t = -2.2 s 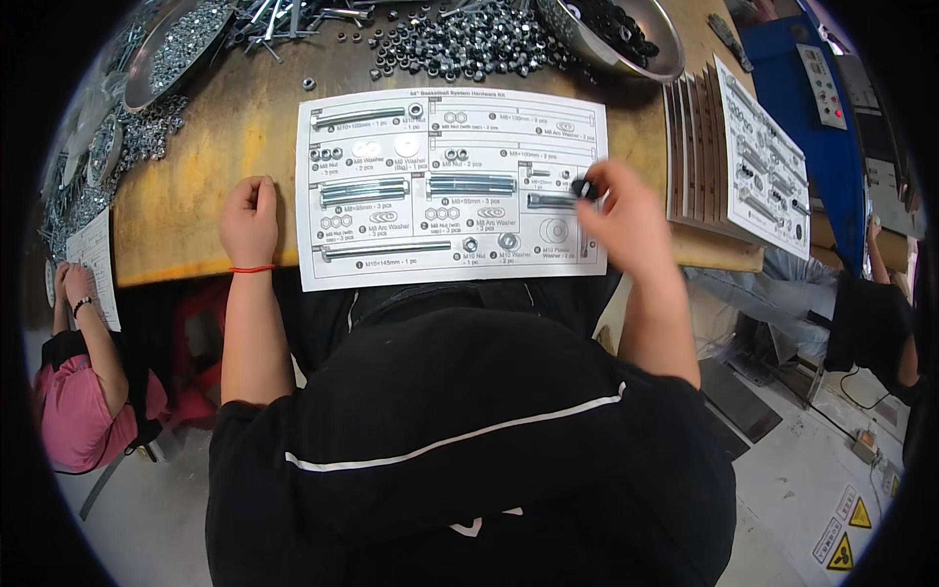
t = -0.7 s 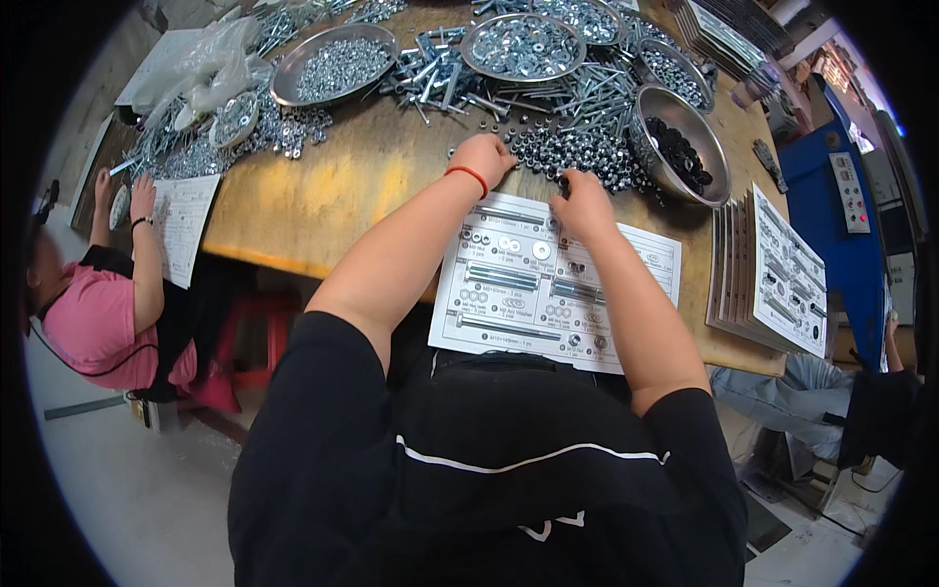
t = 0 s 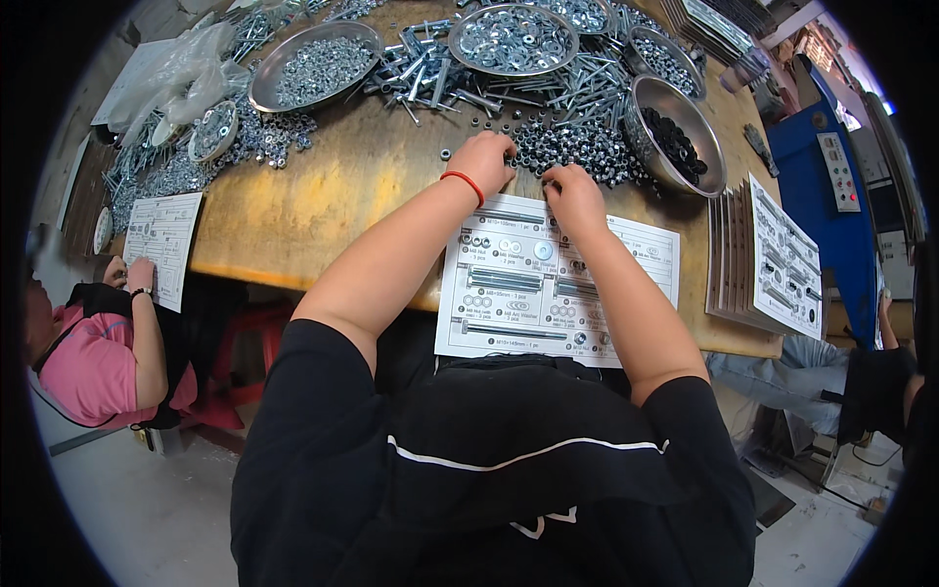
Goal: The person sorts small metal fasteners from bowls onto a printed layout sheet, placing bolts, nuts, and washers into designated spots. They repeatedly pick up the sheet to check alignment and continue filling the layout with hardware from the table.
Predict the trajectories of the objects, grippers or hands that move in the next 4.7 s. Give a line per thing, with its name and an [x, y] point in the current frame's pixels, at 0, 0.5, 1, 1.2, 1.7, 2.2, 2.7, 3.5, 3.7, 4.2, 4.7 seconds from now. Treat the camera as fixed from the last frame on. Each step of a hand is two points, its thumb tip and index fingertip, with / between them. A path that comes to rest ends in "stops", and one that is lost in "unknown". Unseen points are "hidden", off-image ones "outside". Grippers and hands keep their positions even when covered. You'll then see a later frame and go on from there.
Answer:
bunch of lock nuts: hidden [519, 168] [496, 166] [472, 248] [484, 301] stops
bunch of lock nuts: hidden [550, 180] [530, 176] [534, 176] [564, 255] [565, 309] stops
pair of lock nuts: hidden hidden hidden hidden hidden hidden [596, 183] [580, 237] stops
left hand: [509, 172]/[507, 154] [518, 178]/[517, 169] [495, 172]/[494, 164] [471, 256]/[472, 243] [480, 307]/[484, 292] [506, 236]/[509, 217] [560, 179]/[556, 175] [517, 168]/[513, 154] [496, 115]/[499, 107] [541, 101]/[537, 99] [577, 133]/[561, 133]
right hand: [548, 188]/[546, 180] [549, 186]/[550, 179] [533, 182]/[530, 175] [534, 181]/[530, 171] [559, 255]/[557, 246] [586, 273]/[583, 256] [592, 193]/[592, 185] [617, 263]/[620, 246] [635, 280]/[638, 268] [647, 315]/[650, 305] [664, 281]/[663, 271]

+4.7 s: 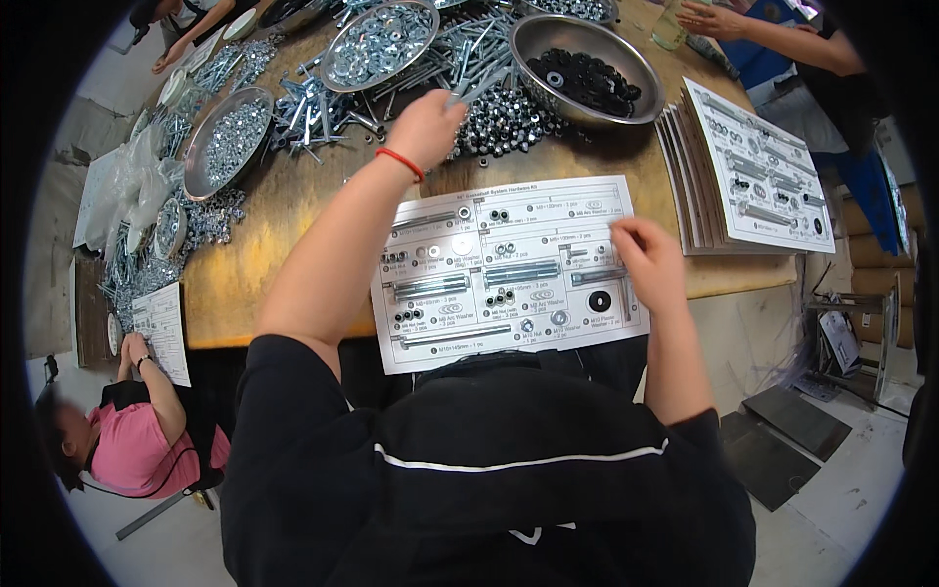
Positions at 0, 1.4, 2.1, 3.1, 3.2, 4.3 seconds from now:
long steel bolt: [481, 88] [544, 202] [554, 199] stops
long steel bolt: hidden hidden hidden [596, 227] [596, 228] [558, 232]
left hand: [464, 109]/[454, 115] [500, 142]/[491, 131] [470, 67]/[458, 74] [551, 183]/[546, 178] [546, 184]/[537, 180] [502, 236]/[499, 228]
right hand: [613, 235]/[611, 223] [607, 205]/[606, 197] [641, 222]/[642, 223] [627, 226]/[629, 222] [625, 231]/[625, 226] [618, 231]/[616, 226]

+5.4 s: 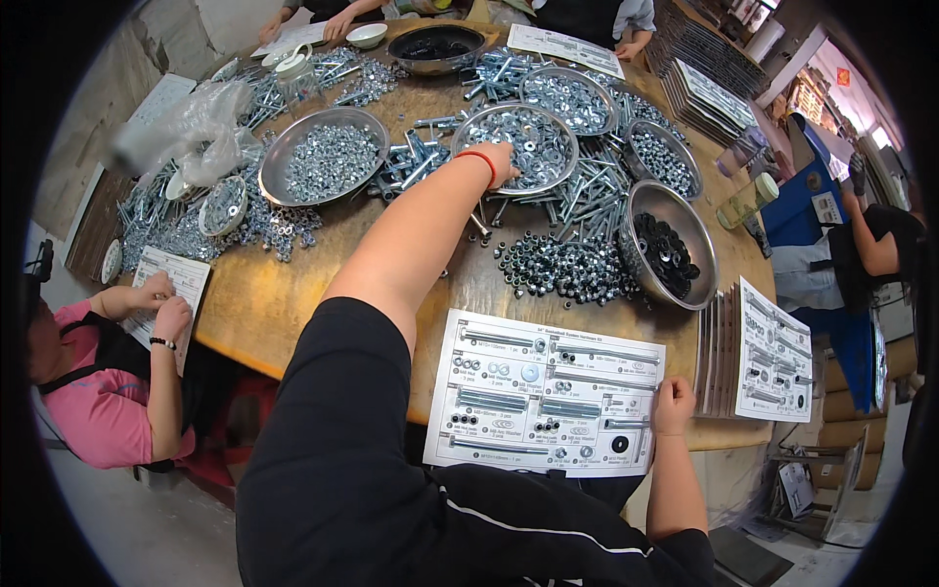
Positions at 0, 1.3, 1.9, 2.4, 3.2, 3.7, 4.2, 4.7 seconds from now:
small stack of curved washers: hidden hidden [486, 270] [468, 303] [476, 371] [488, 393] [496, 408] [505, 419]
left hand: [516, 174]/[502, 151] [412, 312]/[406, 292] [413, 341]/[414, 341] [420, 324]/[426, 316] [436, 346]/[483, 352] [458, 369]/[492, 372] [469, 380]/[497, 376] [407, 366]/[399, 338]
right hand: [667, 380]/[662, 386] [675, 345]/[672, 344] [484, 277]/[487, 267] [472, 302]/[476, 298] [484, 379]/[484, 365] [501, 399]/[494, 385] [498, 416]/[495, 403] [513, 426]/[510, 413]

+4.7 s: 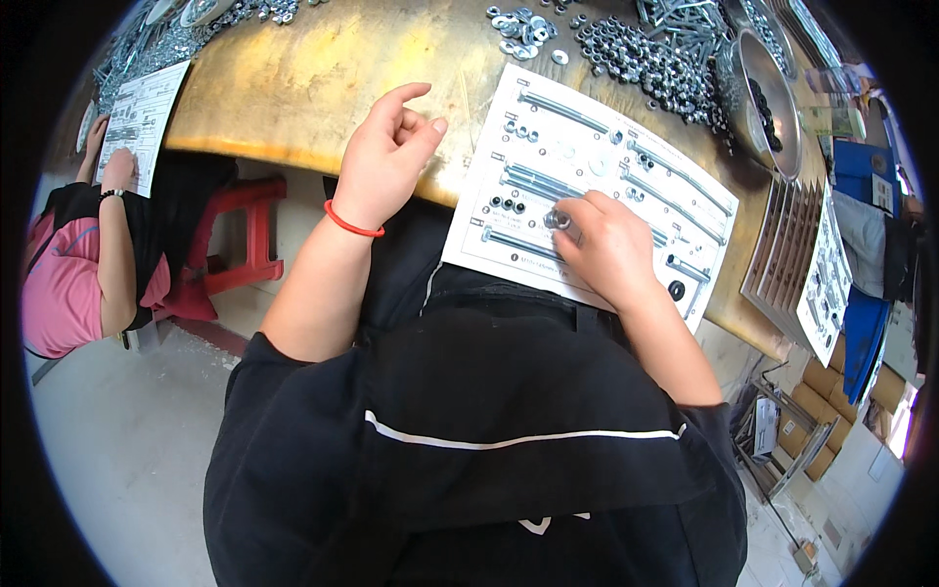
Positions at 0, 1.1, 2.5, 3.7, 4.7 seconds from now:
small stack of curved washers: hidden hidden [647, 240] hidden [640, 260]
left hand: [438, 126]/[432, 94] [429, 118]/[430, 114] [500, 158]/[505, 138] [591, 241]/[590, 228] [453, 133]/[450, 131]
right hand: [565, 232]/[565, 214] [578, 50]/[588, 53] [643, 242]/[646, 233] [616, 248]/[616, 236] [502, 45]/[500, 42]

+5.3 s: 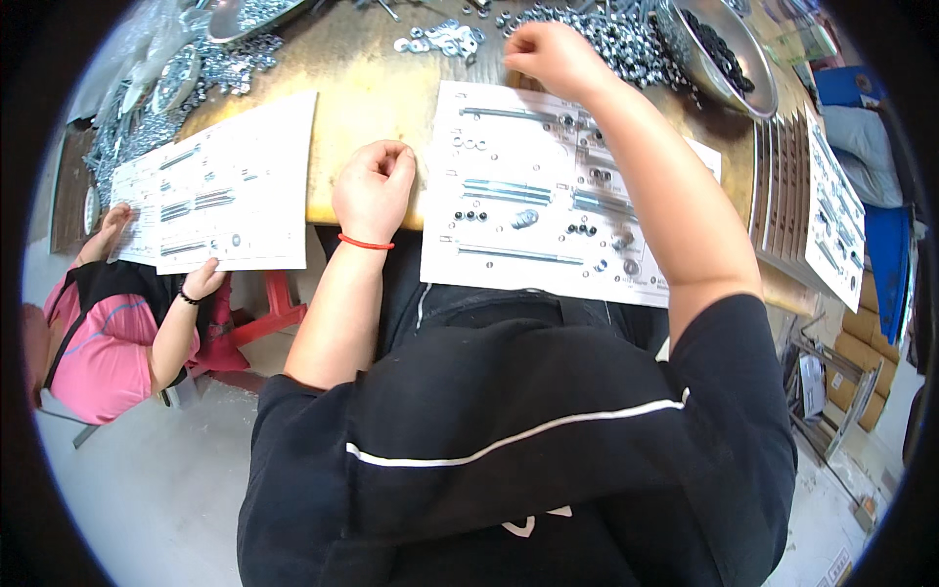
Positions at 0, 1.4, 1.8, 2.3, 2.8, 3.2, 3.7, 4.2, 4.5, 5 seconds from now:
printed hardware layout sheet: [569, 194] [569, 194] [569, 194] [569, 194] [569, 194] [569, 194] [569, 194] [569, 194] [576, 200] [587, 200]
left hand: [409, 152]/[406, 149] [659, 159]/[637, 152] [572, 146]/[556, 143] [502, 147]/[490, 143] [511, 211]/[507, 193] [514, 226]/[511, 207] [504, 224]/[502, 203] [515, 219]/[517, 196] [455, 211]/[426, 166] [428, 161]/[433, 146]
right hand: [509, 65]/[513, 60] [683, 175]/[682, 178] [679, 176]/[682, 176] [690, 173]/[692, 171] [631, 248]/[632, 227] [622, 245]/[626, 231] [616, 245]/[623, 223] [669, 244]/[679, 226] [709, 255]/[720, 237] [716, 253]/[725, 231]

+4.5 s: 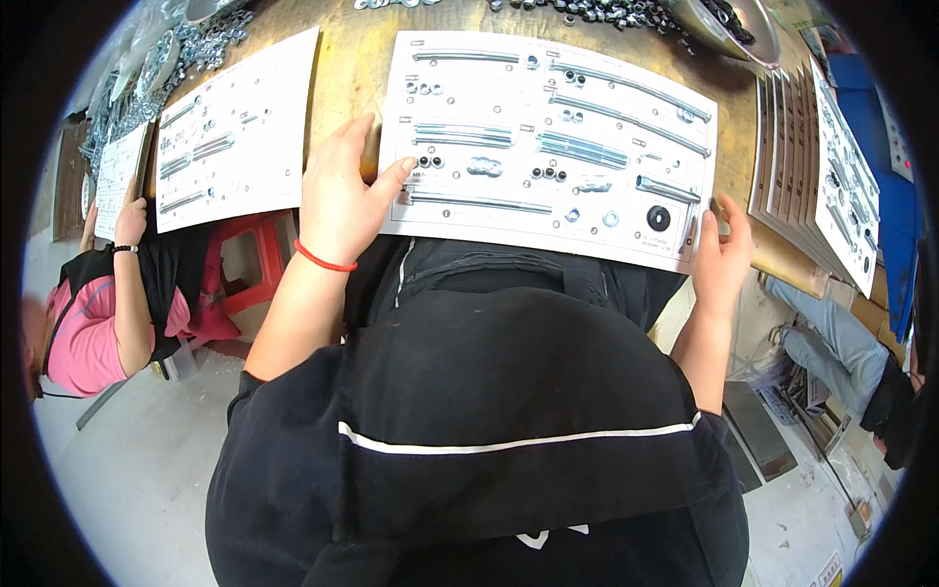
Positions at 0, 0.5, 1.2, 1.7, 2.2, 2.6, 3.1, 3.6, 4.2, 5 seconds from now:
printed hardware layout sheet: [546, 147] [557, 146] [689, 149] [730, 152] [742, 135] [742, 144] [856, 171] stops
printed hardware layout sheet: [232, 135] [232, 135] [232, 135] [232, 135] [232, 135] [232, 135] [232, 135] [250, 146] [271, 140] [486, 115]
black plastic washer: [659, 219] [667, 220] [808, 265] [816, 280] [812, 236] [813, 235] hidden hidden hidden hidden
bunch of lock nuts: [430, 161] [432, 156] [477, 161] [632, 140] [678, 115] [684, 115] hidden hidden hidden hidden
bunch of lock nuts: [549, 173] [555, 171] [677, 182] [749, 201] [758, 171] [763, 172] hidden hidden hidden hidden
pair of lock nuts: [574, 78] [584, 77] [690, 68] [785, 79] hidden hidden hidden hidden hidden hidden
long steel bolt: [634, 87] [649, 88] [805, 89] [829, 119] [815, 118] [808, 117] hidden hidden hidden hidden
long steel bolt: [631, 122] [642, 122] [782, 121] [817, 151] [808, 144] [804, 145] hidden hidden hidden hidden
small stack of curved washers: [484, 166] [487, 162] [550, 160] [665, 157] [714, 143] [721, 145] hidden hidden hidden hidden
small stack of curved washers: [594, 183] [592, 181] [676, 175] [749, 202] [775, 189] [781, 192] hidden hidden hidden hidden
left hand: [405, 160]/[373, 116] [381, 113]/[392, 99] [320, 85]/[353, 36] [483, 28]/outside [633, 56]/[640, 38] [643, 62]/[640, 52] [478, 71]/[467, 81] [173, 219]/[175, 220] [195, 227]/[198, 221] [375, 181]/[363, 197]
right hand: [703, 213]/[716, 194] [709, 209]/[721, 187] [818, 241]/[822, 203] [850, 259]/[854, 246] [854, 230]/[855, 227] [850, 229]/[850, 227] [710, 137]/[700, 114] [357, 95]/[361, 43] [412, 61]/[422, 24] [658, 59]/[669, 43]

